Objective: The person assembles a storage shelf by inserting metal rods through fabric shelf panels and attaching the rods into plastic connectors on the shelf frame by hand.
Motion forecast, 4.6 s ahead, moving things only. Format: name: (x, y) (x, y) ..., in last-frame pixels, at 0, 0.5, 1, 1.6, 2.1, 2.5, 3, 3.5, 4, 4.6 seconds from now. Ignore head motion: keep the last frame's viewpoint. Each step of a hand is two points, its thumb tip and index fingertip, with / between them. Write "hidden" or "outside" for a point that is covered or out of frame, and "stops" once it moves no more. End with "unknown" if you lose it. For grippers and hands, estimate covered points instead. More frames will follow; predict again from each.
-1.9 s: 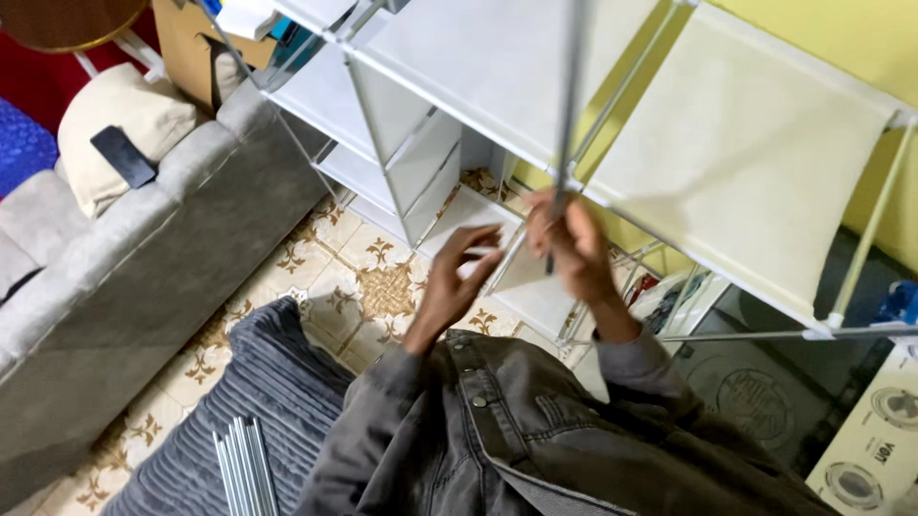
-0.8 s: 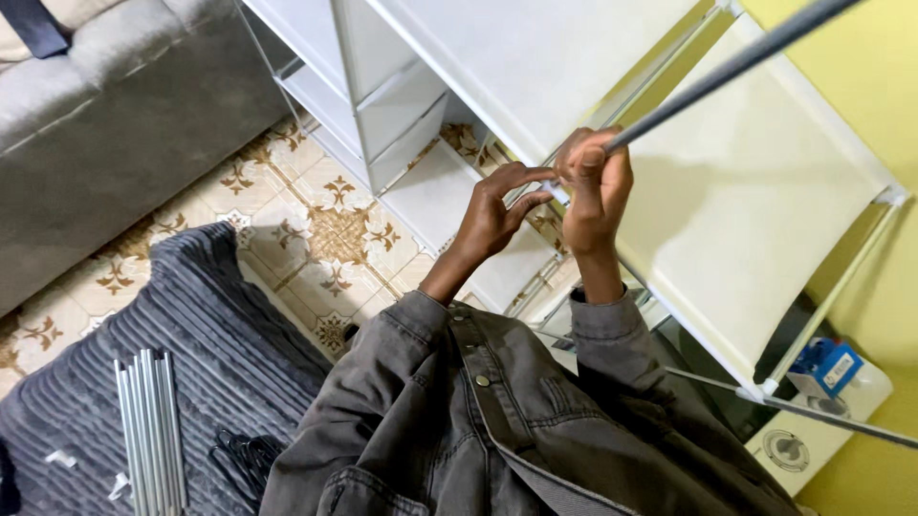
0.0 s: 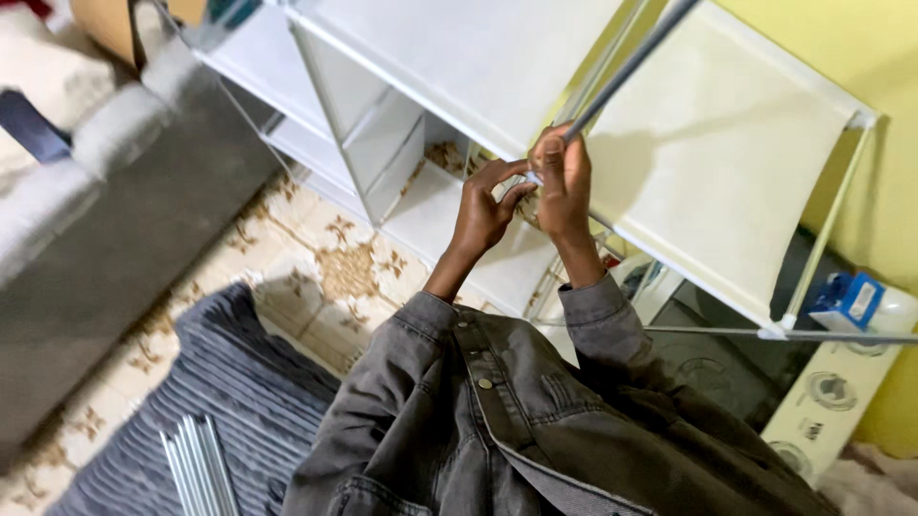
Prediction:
silver metal rod: (620, 79) (521, 163) stops
silver metal rod: hidden hidden hidden hidden hidden hidden (54, 471) outside (84, 479) (183, 381)
left hand: (533, 188)/(532, 166) (520, 211)/(528, 178) (312, 357)/(308, 343) (225, 505)/(224, 489) (151, 458)/(158, 444) (50, 481)/(63, 469) (18, 508)/(45, 497) outside (82, 490)/(98, 479) (136, 417)/(152, 402)
right hand: (552, 139)/(545, 149) (525, 248)/(532, 233) (470, 333)/(467, 325) (304, 464)/(301, 456) (191, 459)/(194, 451) (112, 448)/(117, 439) (103, 446)/(109, 436) (97, 484)/(102, 475) (123, 457)/(128, 441) (276, 313)/(274, 308)

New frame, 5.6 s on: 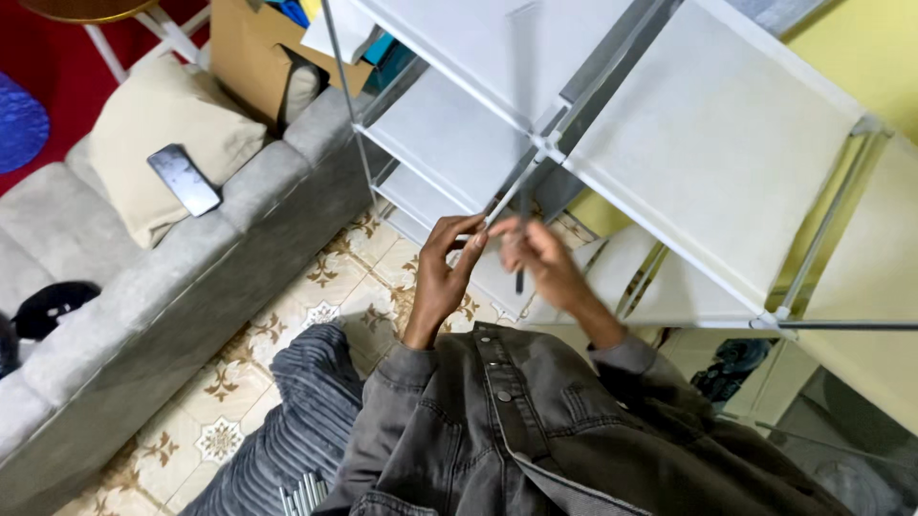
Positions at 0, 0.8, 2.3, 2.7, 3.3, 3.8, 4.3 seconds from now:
silver metal rod: (524, 151) (768, 43) (763, 73) (684, 57) (647, 135) stops
left hand: (484, 242)/(485, 221) (585, 123)/(588, 114) (592, 119)/(597, 117) (589, 129)/(592, 131) (451, 258)/(457, 253) (405, 364)/(408, 355) (419, 457)/(420, 442)
right hand: (511, 241)/(496, 240) outside/(697, 27) (697, 3)/(677, 41) (631, 52)/(617, 78) (553, 234)/(553, 224) (473, 362)/(466, 356) (452, 382)/(447, 379)

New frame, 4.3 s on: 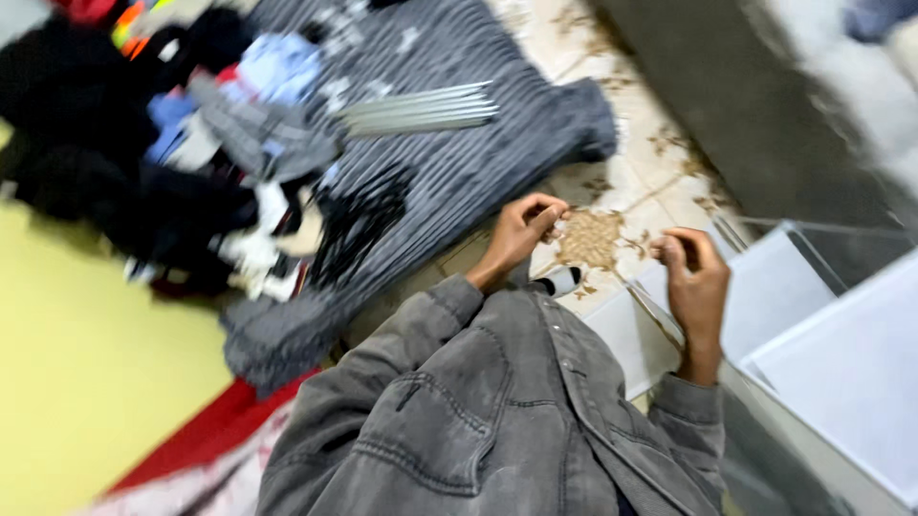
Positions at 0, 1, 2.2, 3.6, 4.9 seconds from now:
silver metal rod: hidden (408, 96) (381, 30) (910, 39) outside
left hand: (557, 208)/(565, 209) (401, 79)/(406, 86) (395, 66)/(402, 67) (832, 136)/(810, 144) outside
right hand: (666, 241)/(661, 235) (539, 226)/(546, 216) (440, 103)/(451, 83) (799, 152)/(783, 166) outside

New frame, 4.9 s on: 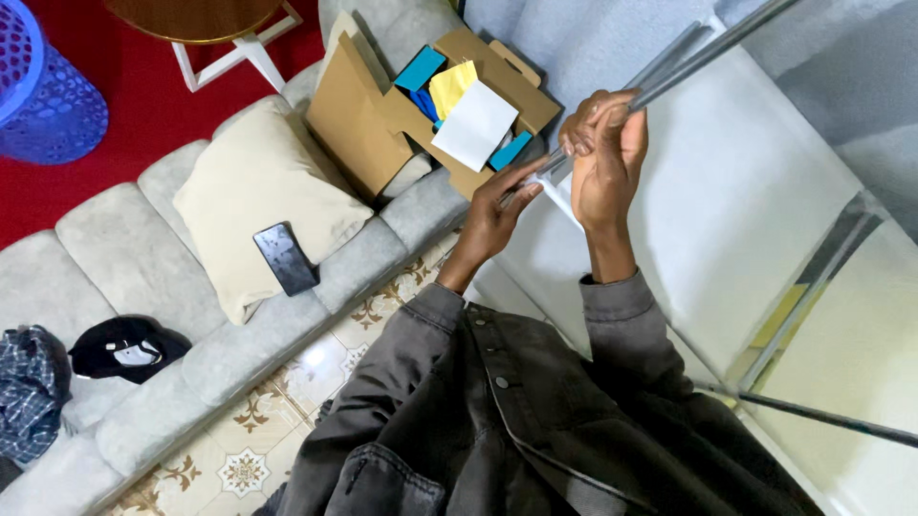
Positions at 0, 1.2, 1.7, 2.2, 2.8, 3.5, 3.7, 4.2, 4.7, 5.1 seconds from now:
silver metal rod: (667, 83) (670, 98) (642, 108) stops
left hand: (541, 189)/(544, 160) (537, 196)/(539, 179) (533, 186)/(536, 168) (558, 171)/(555, 166) (565, 158)/(572, 161) (543, 143)/(545, 141) (536, 130)/(532, 127) (549, 145)/(543, 134) (639, 291)/(645, 256) (589, 356)/(587, 340)
right hand: (622, 113)/(597, 119) (588, 151)/(575, 154) (580, 171)/(583, 158) (677, 325)/(624, 337) (689, 324)/(672, 361) (681, 321)/(656, 352) (687, 333)/(649, 354) (696, 340)/(655, 357) (681, 349)/(641, 365) (650, 366)/(624, 382)

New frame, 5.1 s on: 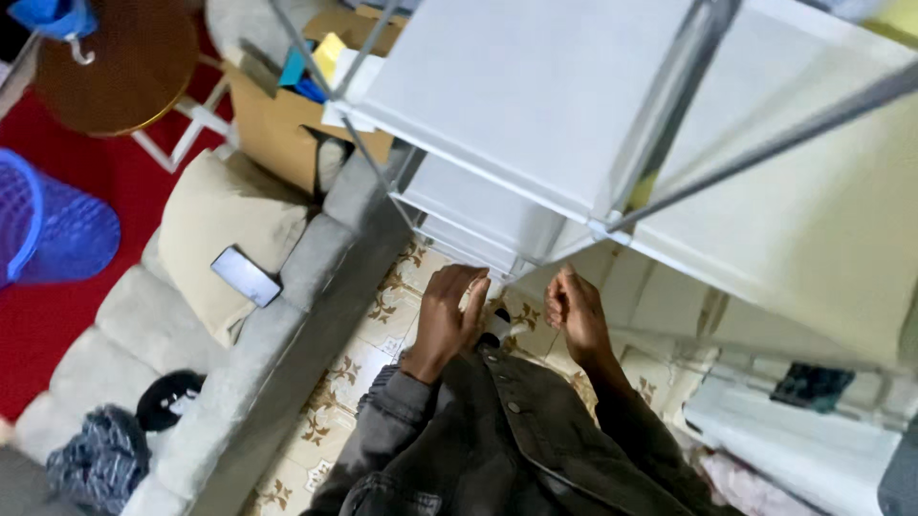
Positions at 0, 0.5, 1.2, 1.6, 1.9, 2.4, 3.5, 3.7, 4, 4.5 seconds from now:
left hand: (485, 281)/(483, 266) (573, 324)/(573, 315) (843, 426)/(836, 406) outside/(888, 388) (839, 449)/(808, 406) (670, 439)/(659, 418) (631, 474)/(623, 460) (678, 498)/(662, 482) outside outside/(542, 513)
right hand: (572, 268)/(556, 294) (635, 352)/(615, 375) outside/(899, 488) outside (889, 432)/(893, 373) (797, 407)/(817, 363) (726, 476)/(693, 457) (702, 470)/(677, 460) (680, 505)/(656, 493) outside/(639, 506)

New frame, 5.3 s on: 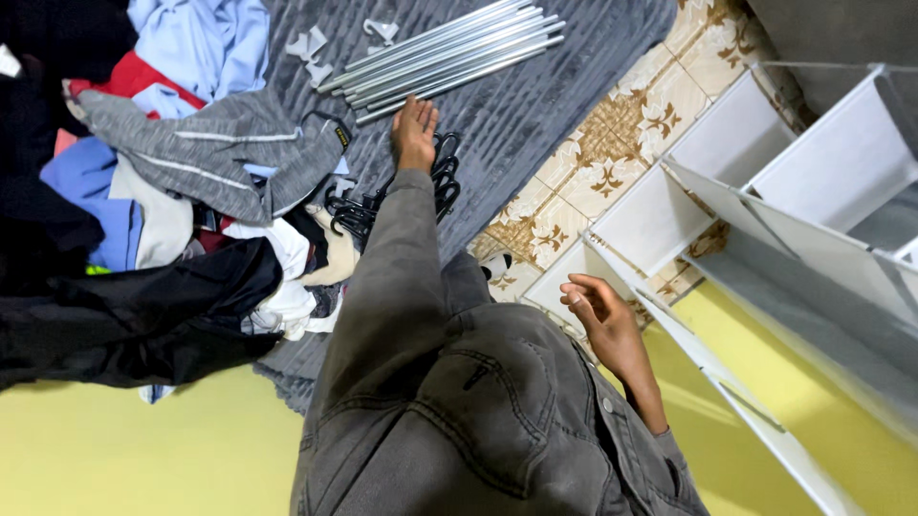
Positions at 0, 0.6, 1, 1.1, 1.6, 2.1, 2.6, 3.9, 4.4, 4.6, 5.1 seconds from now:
silver metal rod: (459, 79) (453, 140) (570, 318) (594, 346) outside outside outside outside outside outside outside
left hand: (408, 82)/(412, 84) (404, 144)/(417, 148) (515, 263)/(518, 278) (535, 297)/(530, 319) outside outside outside outside outside outside outside
right hand: (573, 296)/(572, 281) (573, 308)/(575, 286) (581, 336)/(586, 312) (601, 365)/(596, 347) outside outside outside outside outside outside outside

